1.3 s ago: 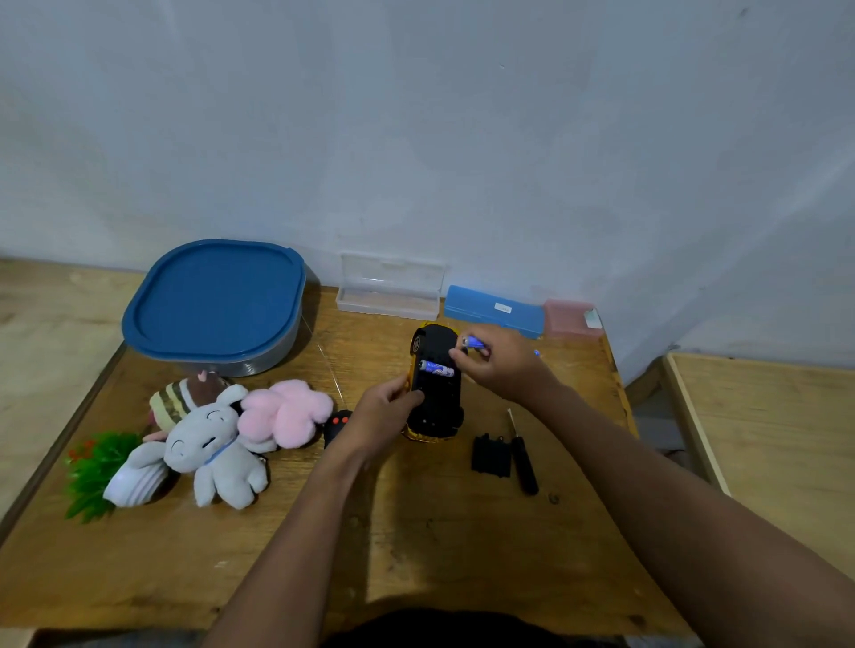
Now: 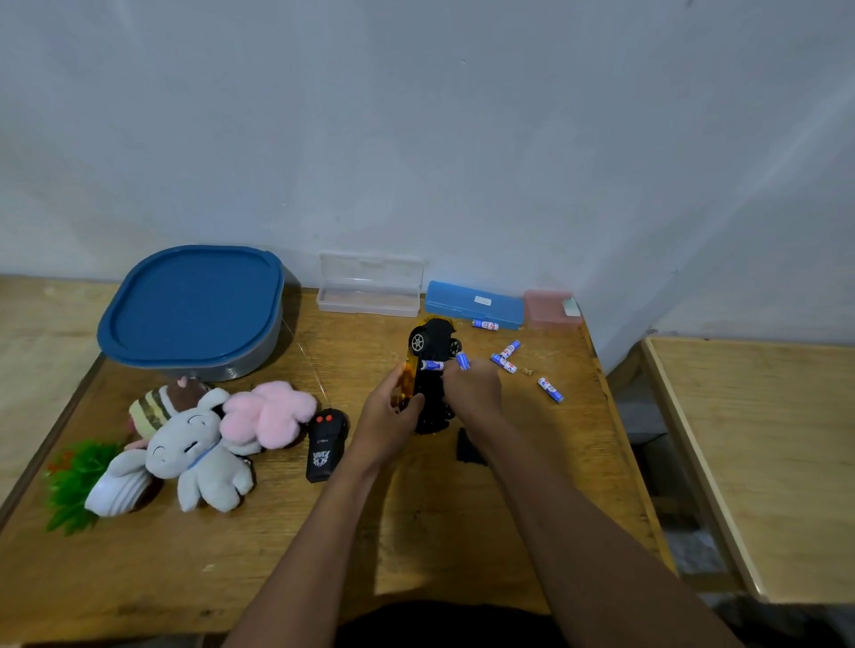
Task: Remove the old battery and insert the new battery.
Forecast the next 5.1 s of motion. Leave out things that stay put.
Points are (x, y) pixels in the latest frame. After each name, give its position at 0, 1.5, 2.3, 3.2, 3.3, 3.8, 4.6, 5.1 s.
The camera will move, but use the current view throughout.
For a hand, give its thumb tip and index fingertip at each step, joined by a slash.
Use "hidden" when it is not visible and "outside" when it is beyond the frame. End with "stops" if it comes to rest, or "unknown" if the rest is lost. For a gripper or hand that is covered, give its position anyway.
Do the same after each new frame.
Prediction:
black and yellow toy car: (430, 377) (436, 368) (438, 373) (444, 355) (416, 359) stops
bunch of blue AA batteries: (462, 361) (518, 393) (542, 385) (587, 360) (598, 351) (590, 338) (575, 346) (566, 316)
left hand: (424, 392)/(426, 360) (430, 383)/(420, 358) (452, 368)/(454, 352) (496, 325)/(483, 305) (545, 315)/(528, 294) (560, 321)/(538, 294) (555, 316)/(539, 293) (557, 281)/(555, 282)
right hand: (449, 362)/(445, 377) (511, 384)/(508, 386) (538, 377)/(537, 383) (571, 345)/(569, 367) (583, 338)/(578, 359) (584, 322)/(577, 319) (567, 342)/(571, 312) (556, 308)/(556, 308)

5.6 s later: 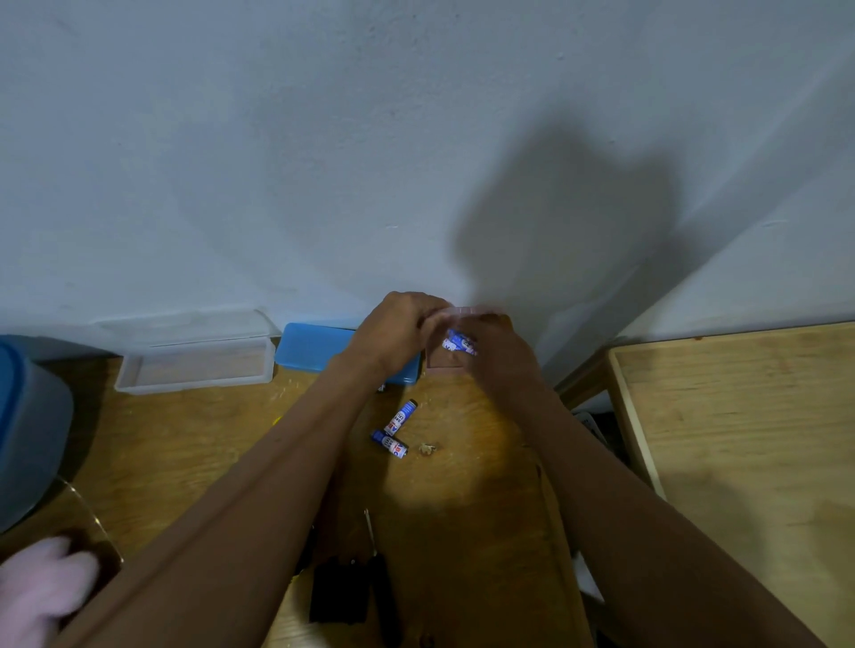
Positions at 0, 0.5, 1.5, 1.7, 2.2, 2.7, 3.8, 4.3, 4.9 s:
black and yellow toy car: (282, 435) (282, 435) (282, 435) (282, 435) (308, 467) (318, 471) (251, 476) (259, 483) (274, 478)
blue AA battery: (390, 444) (390, 444) (390, 444) (390, 444) (389, 441) (383, 445) (200, 551) (221, 545) (245, 520)
blue AA battery: (399, 417) (399, 417) (399, 417) (399, 417) (399, 417) (399, 417) (399, 417) (399, 417) (422, 432)
left hand: (448, 311)/(452, 309) (446, 353)/(446, 342) (442, 361)/(444, 336) (444, 355)/(448, 328) (314, 498)/(251, 474) (299, 516)/(287, 499) (149, 545)/(211, 516) (164, 543)/(220, 517) (186, 516)/(241, 502)
right hand: (453, 351)/(453, 321) (489, 350)/(490, 330) (474, 347)/(483, 342) (475, 348)/(481, 340) (373, 449)/(382, 422) (377, 459)/(390, 438) (199, 563)/(225, 532) (222, 571)/(243, 527) (389, 428)/(427, 410)

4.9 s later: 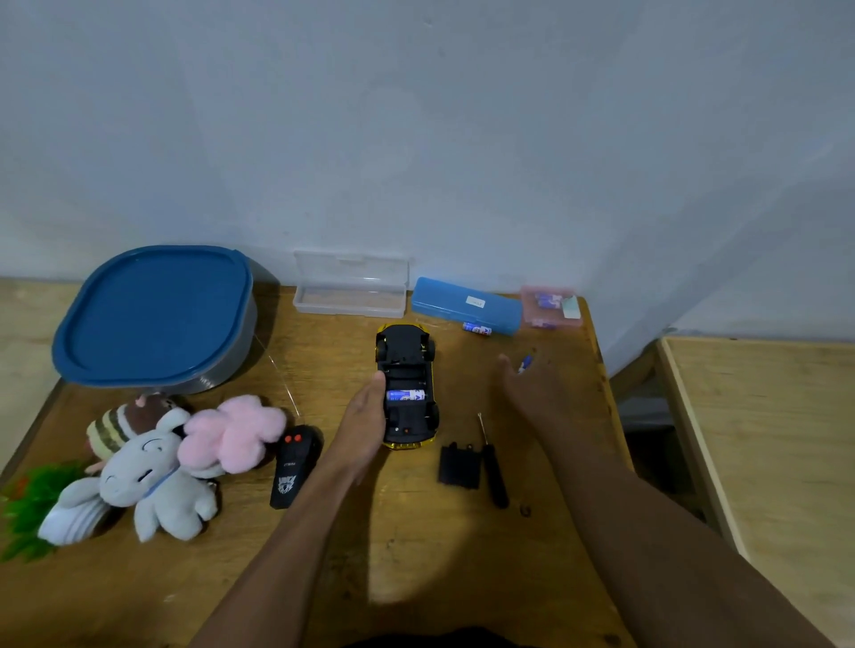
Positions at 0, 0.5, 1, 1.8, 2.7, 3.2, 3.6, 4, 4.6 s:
black and yellow toy car: (406, 385) (409, 381) (409, 408) (397, 399) (409, 375) (402, 379) (399, 398) (395, 401) (393, 405)
blue AA battery: (406, 394) (408, 392) (406, 415) (384, 407) (405, 386) (399, 389) (396, 407) (392, 411) (390, 415)
blue AA battery: (525, 363) (478, 375) (410, 386) (380, 398) (406, 374) (399, 376) (393, 396) (389, 400) (387, 405)
blue AA battery: (477, 327) (477, 327) (477, 327) (477, 327) (470, 323) (452, 339) (414, 385) (399, 386) (388, 392)
left hand: (379, 375)/(407, 380) (382, 371)/(407, 376) (387, 386)/(412, 393) (363, 383)/(400, 391) (379, 359)/(409, 378) (372, 364)/(403, 377) (366, 384)/(397, 394) (361, 392)/(395, 400) (364, 397)/(399, 403)
right hand: (504, 354)/(527, 351) (476, 366)/(479, 356) (405, 398)/(399, 374) (391, 407)/(380, 390) (476, 339)/(471, 323) (449, 343)/(457, 332) (413, 386)/(421, 372) (401, 382)/(418, 361) (406, 392)/(413, 386)

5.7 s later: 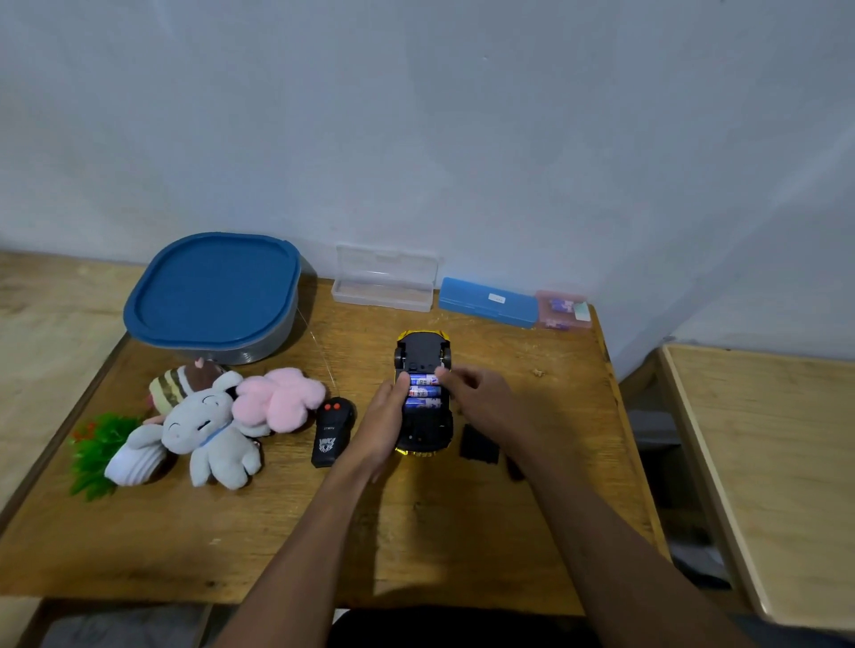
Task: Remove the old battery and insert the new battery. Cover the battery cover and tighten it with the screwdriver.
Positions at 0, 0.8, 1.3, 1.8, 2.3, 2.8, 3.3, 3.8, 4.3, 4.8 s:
black and yellow toy car: (423, 391) (421, 417) (424, 421) (422, 419) (422, 418) (419, 412) stops
black battery cover: (480, 445) (474, 441) (477, 441) (483, 430) (431, 413) (417, 409) (414, 406) (415, 405) (418, 408) (427, 408)
black-handled screwdriver: (514, 469) (514, 469) (514, 469) (514, 469) (514, 469) (514, 469) (514, 469) (514, 469) (514, 469) (513, 415)
blue AA battery: (422, 402) (421, 429) (424, 432) (421, 430) (406, 427) hidden hidden hidden hidden hidden
blue AA battery: (423, 391) (423, 417) (425, 421) (423, 419) (406, 415) hidden hidden hidden hidden hidden
blue AA battery: (425, 379) (425, 408) (429, 410) (426, 408) (408, 405) hidden hidden hidden hidden hidden
left hand: (407, 371)/(419, 380) (407, 398)/(414, 413) (409, 402)/(416, 412) (409, 399)/(416, 410) (391, 391)/(421, 400) (389, 388)/(415, 395) (388, 379)/(412, 387) (399, 378)/(412, 387) (401, 385)/(415, 399) (418, 389)/(422, 393)
right hand: (445, 365)/(438, 372) (473, 442)/(482, 418) (472, 441)/(495, 419) (492, 418)/(494, 416) (445, 399)/(446, 394) (432, 392)/(433, 388) (429, 392)/(433, 379) (426, 395)/(432, 380) (430, 392)/(433, 389) (496, 398)/(499, 402)

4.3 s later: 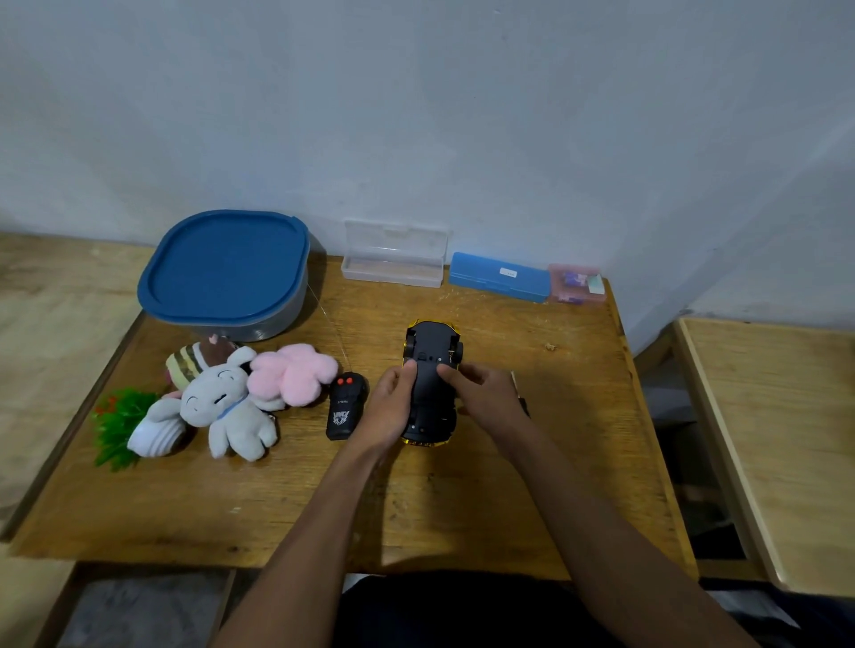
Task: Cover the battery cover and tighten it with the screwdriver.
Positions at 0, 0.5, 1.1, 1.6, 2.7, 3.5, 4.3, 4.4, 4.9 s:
black and yellow toy car: (432, 382) (436, 383) (437, 371) (432, 367) (427, 366) (431, 361) stops
black battery cover: (430, 381) (439, 380) (441, 371) (436, 369) (432, 369) (438, 364) stops
black-handled screwdriver: (521, 401) (527, 384) (515, 373) (484, 374) (476, 370) (479, 360) stops
left hand: (413, 358)/(427, 371) (430, 361)/(434, 366) (435, 354)/(432, 350) (430, 351)/(422, 349) (427, 352)/(415, 349) (432, 349)/(418, 344) (429, 348)/(414, 341) stops
right hand: (442, 364)/(445, 362) (509, 369)/(511, 374) (516, 378)/(504, 382) (489, 374)/(480, 378) (476, 367)/(476, 359) (488, 344)/(480, 356) stops

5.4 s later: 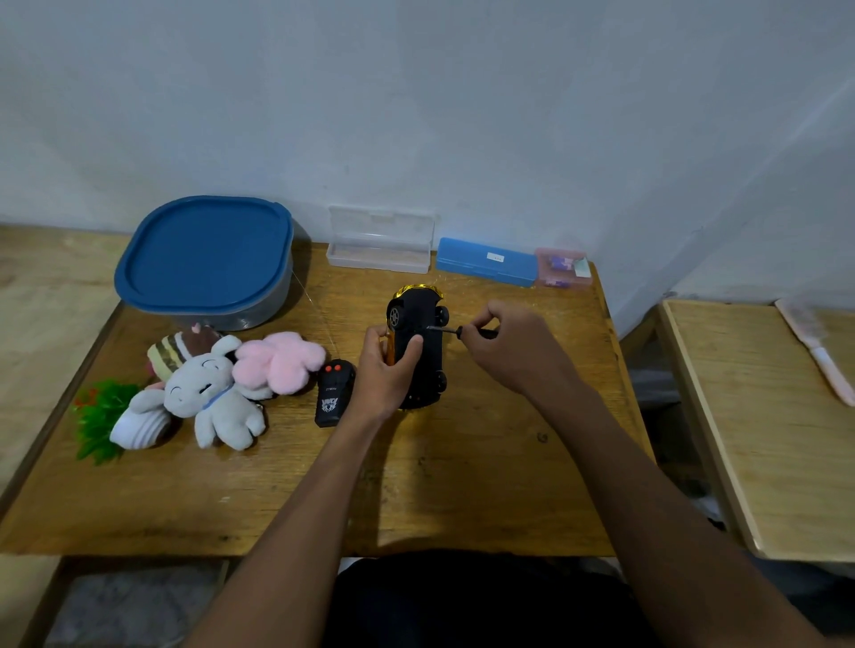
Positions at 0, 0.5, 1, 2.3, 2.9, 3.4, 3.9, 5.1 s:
left hand: (417, 334)/(402, 326) (417, 334)/(401, 328) (413, 335)/(398, 328) (410, 337)/(396, 322) (408, 328)/(393, 309) stops
right hand: (462, 323)/(470, 328) (460, 323)/(469, 330) (462, 319)/(472, 336) (459, 315)/(483, 343) (451, 325)/(468, 335) (456, 327)/(473, 334) (455, 315)/(468, 329) (454, 322)/(472, 338)

